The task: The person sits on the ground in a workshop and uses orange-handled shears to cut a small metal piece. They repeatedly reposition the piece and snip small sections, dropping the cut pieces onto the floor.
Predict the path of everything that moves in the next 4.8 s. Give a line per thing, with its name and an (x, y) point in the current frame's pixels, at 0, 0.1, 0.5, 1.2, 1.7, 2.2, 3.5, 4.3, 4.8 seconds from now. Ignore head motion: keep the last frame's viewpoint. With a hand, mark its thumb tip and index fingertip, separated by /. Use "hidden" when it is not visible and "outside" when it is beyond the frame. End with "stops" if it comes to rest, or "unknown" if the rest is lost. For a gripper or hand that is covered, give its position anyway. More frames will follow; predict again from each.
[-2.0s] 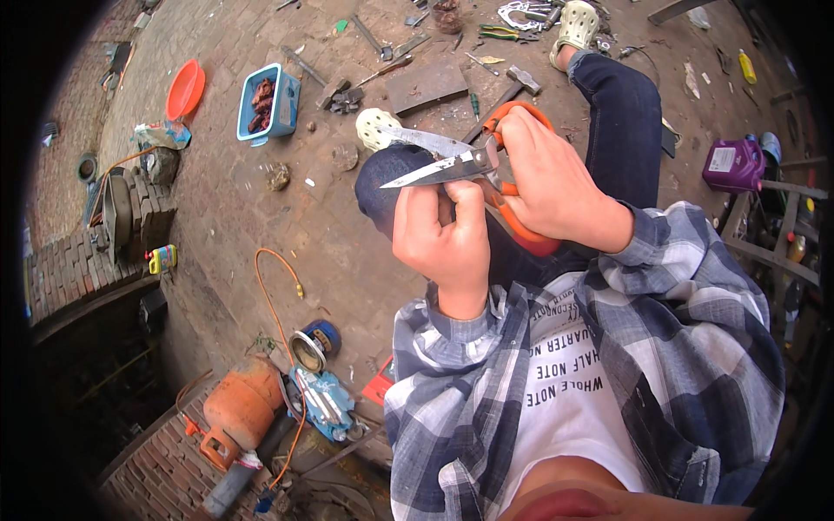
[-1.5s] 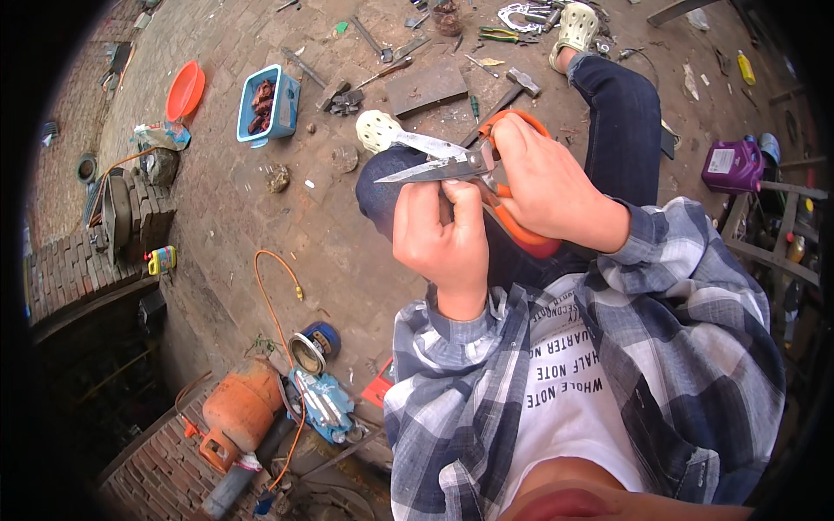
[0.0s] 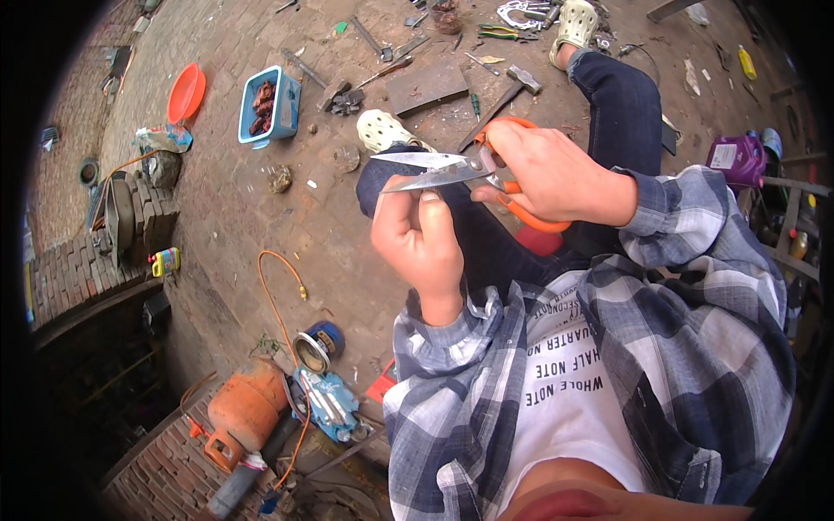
orange-handled shears: (477, 167) (478, 168) (479, 162) (486, 167) (485, 150) (470, 177) (459, 178) (464, 170) (468, 164)
small copper-colored metal piece: (429, 190) (429, 184) (427, 173) (429, 177) (430, 180) (424, 169) (423, 172) hidden hidden
left hand: (426, 194)/(433, 194) (427, 191)/(432, 192) (428, 188)/(433, 188) (428, 198)/(438, 204) (425, 191)/(435, 199) (432, 187)/(426, 175) (428, 191)/(428, 188) (420, 188)/(423, 185) (428, 196)/(425, 178)
right hand: (477, 204)/(496, 150) (476, 208)/(498, 163) (481, 204)/(495, 137) (489, 207)/(501, 141) (482, 200)/(500, 152) (472, 215)/(488, 157) (489, 203)/(482, 161) (469, 199)/(487, 148) (469, 194)/(481, 129)

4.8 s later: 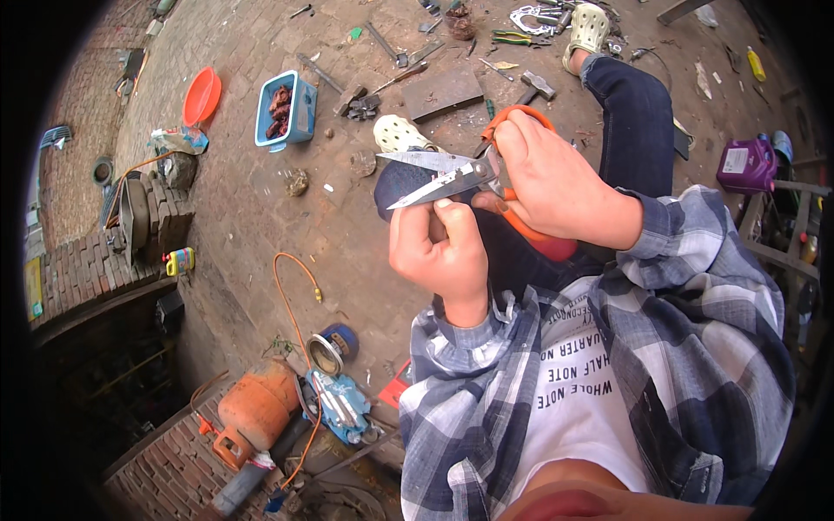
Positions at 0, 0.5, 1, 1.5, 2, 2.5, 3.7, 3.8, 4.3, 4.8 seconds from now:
orange-handled shears: (482, 171) (481, 171) (488, 171) (493, 176) (491, 167) (488, 168) (489, 151) (490, 162) (484, 166) (486, 170)
left hand: (444, 203)/(440, 184) (441, 205)/(440, 196) (441, 204)/(441, 195) (436, 208)/(439, 198) (427, 187)/(433, 175) (434, 202)/(434, 192) (423, 190)/(439, 186) (420, 191)/(436, 187) (431, 192)/(431, 176) (434, 194)/(433, 178)
right hand: (483, 201)/(494, 136) (481, 202)/(493, 138) (492, 207)/(504, 142) (497, 202)/(513, 149) (493, 200)/(512, 147) (490, 206)/(508, 140) (478, 195)/(506, 155) (485, 202)/(505, 150) (487, 206)/(499, 138) (485, 201)/(504, 146)

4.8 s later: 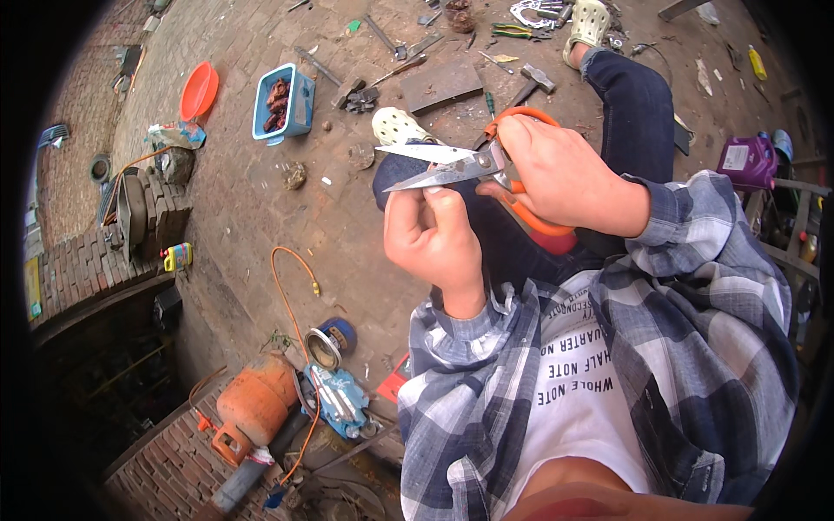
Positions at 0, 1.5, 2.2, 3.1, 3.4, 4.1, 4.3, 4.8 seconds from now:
orange-handled shears: (486, 162) (520, 81) (518, 81) (496, 158) (497, 151) (493, 159) (495, 149) (492, 160)
small copper-colored metal piece: (431, 169) (453, 158) (462, 165) (451, 174) (448, 176) (439, 175) stops
left hand: (433, 185)/(433, 169) (456, 168)/(459, 170) (463, 174)/(468, 182) (448, 192)/(445, 191) (451, 189)/(449, 194) (445, 183)/(443, 180) (444, 188)/(441, 189) (440, 188)/(438, 186)
right hand: (485, 193)/(505, 137) (467, 158)/(474, 139) (471, 165)/(474, 150) (500, 192)/(514, 130) (497, 193)/(523, 153) (498, 195)/(515, 135) (498, 192)/(519, 144) (494, 201)/(509, 138)

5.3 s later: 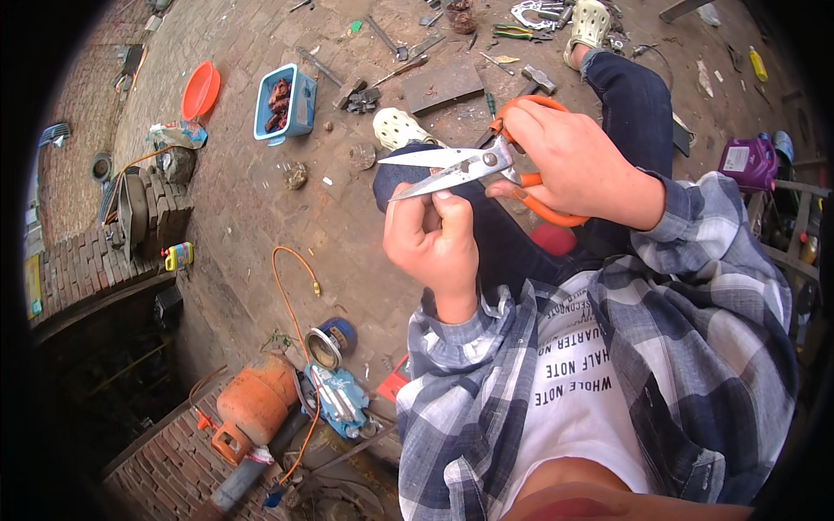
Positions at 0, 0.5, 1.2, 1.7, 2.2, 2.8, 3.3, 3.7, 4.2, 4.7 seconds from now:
orange-handled shears: (493, 159) (492, 158) (496, 163) (497, 158) (502, 164) (503, 158) (489, 165) (526, 102) (508, 87) (583, 46)
small copper-colored metal piece: (437, 173) (438, 171) (444, 186) (441, 174) (439, 172) (436, 171) (431, 167) (429, 164) (478, 146) hidden
left hand: (436, 186)/(440, 187) (435, 188)/(439, 182) (451, 193)/(447, 199) (444, 192)/(444, 191) (447, 196)/(446, 203) (439, 183)/(446, 191) (435, 179)/(437, 176) (431, 180)/(449, 186) (473, 155)/(493, 164) (459, 155)/(455, 136)
right hand: (496, 194)/(507, 131) (496, 196)/(510, 134) (499, 203)/(516, 147) (499, 203)/(514, 136) (508, 198)/(531, 138) (499, 198)/(530, 166) (492, 210)/(508, 146) (506, 139)/(529, 118) (482, 136)/(492, 137) (540, 46)/(546, 54)

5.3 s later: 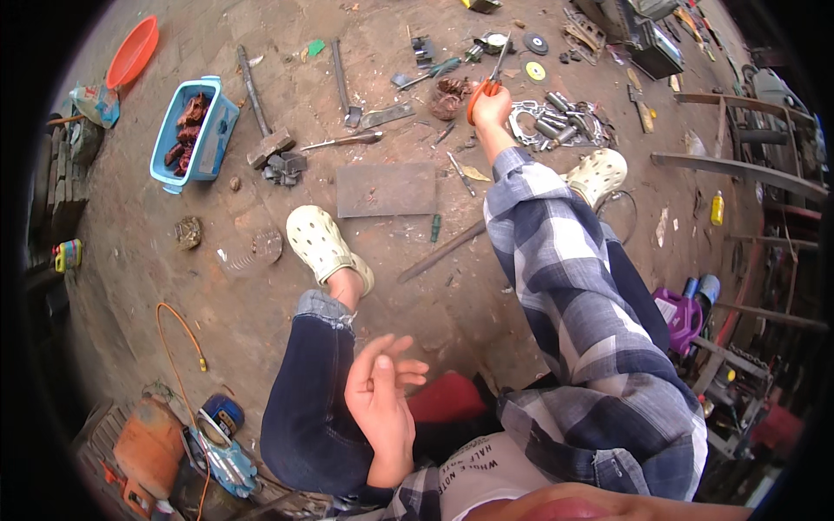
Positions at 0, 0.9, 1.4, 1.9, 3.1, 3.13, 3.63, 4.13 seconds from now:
orange-handled shears: (493, 79) (535, 366) (584, 428) (511, 450) (484, 446) (486, 448) (487, 442) (475, 426)
small copper-colored metal piece: hidden (454, 403) (500, 464) (476, 479) (456, 463) (458, 466) (453, 461) hidden
left hand: (382, 353)/(388, 333) (427, 407)/(456, 362) (497, 473)/(511, 450) (470, 489)/(463, 477) (449, 471)/(443, 463) (451, 474)/(447, 464) (449, 470)/(440, 461) (450, 475)/(447, 476)
right hand: (476, 84)/(484, 92) (470, 412)/(482, 382) (520, 470)/(526, 444) (480, 466)/(536, 441) (464, 478)/(489, 435) (465, 482)/(488, 439) (470, 456)/(519, 431) (465, 440)/(510, 419)

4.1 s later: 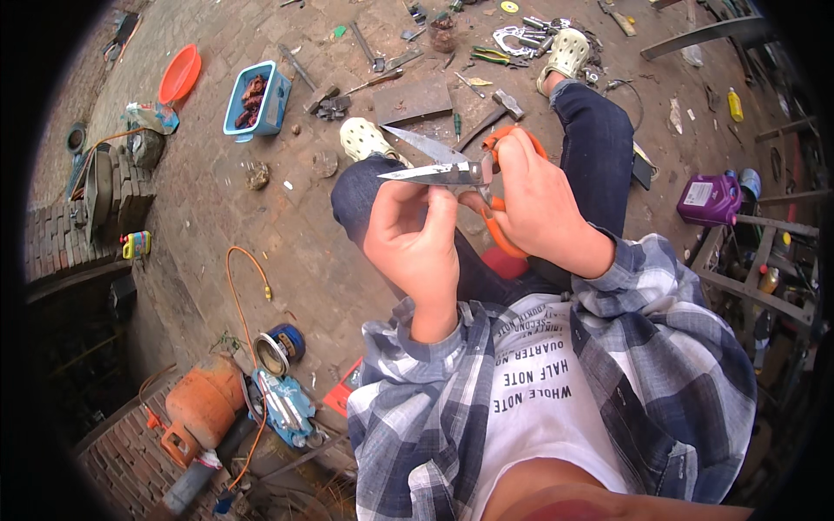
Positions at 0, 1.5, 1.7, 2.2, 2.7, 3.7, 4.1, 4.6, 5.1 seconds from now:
orange-handled shears: (470, 173) (469, 175) (469, 177) (466, 181) (464, 173) (460, 185) (458, 176) (461, 189) (465, 189)
left hand: (438, 180)/(434, 176) (446, 191)/(436, 179) (449, 190)/(439, 179) (435, 186)/(433, 180) (430, 182)/(432, 174) (421, 186)/(419, 182) (424, 186)/(418, 180) (414, 190)/(408, 180) (415, 186)/(412, 175)
right hand: (470, 200)/(497, 159) (474, 203)/(491, 163) (477, 208)/(492, 168) (476, 214)/(490, 173) (472, 205)/(489, 152) (458, 225)/(480, 163) (458, 216)/(482, 150) (464, 230)/(484, 178) (462, 234)/(485, 186)

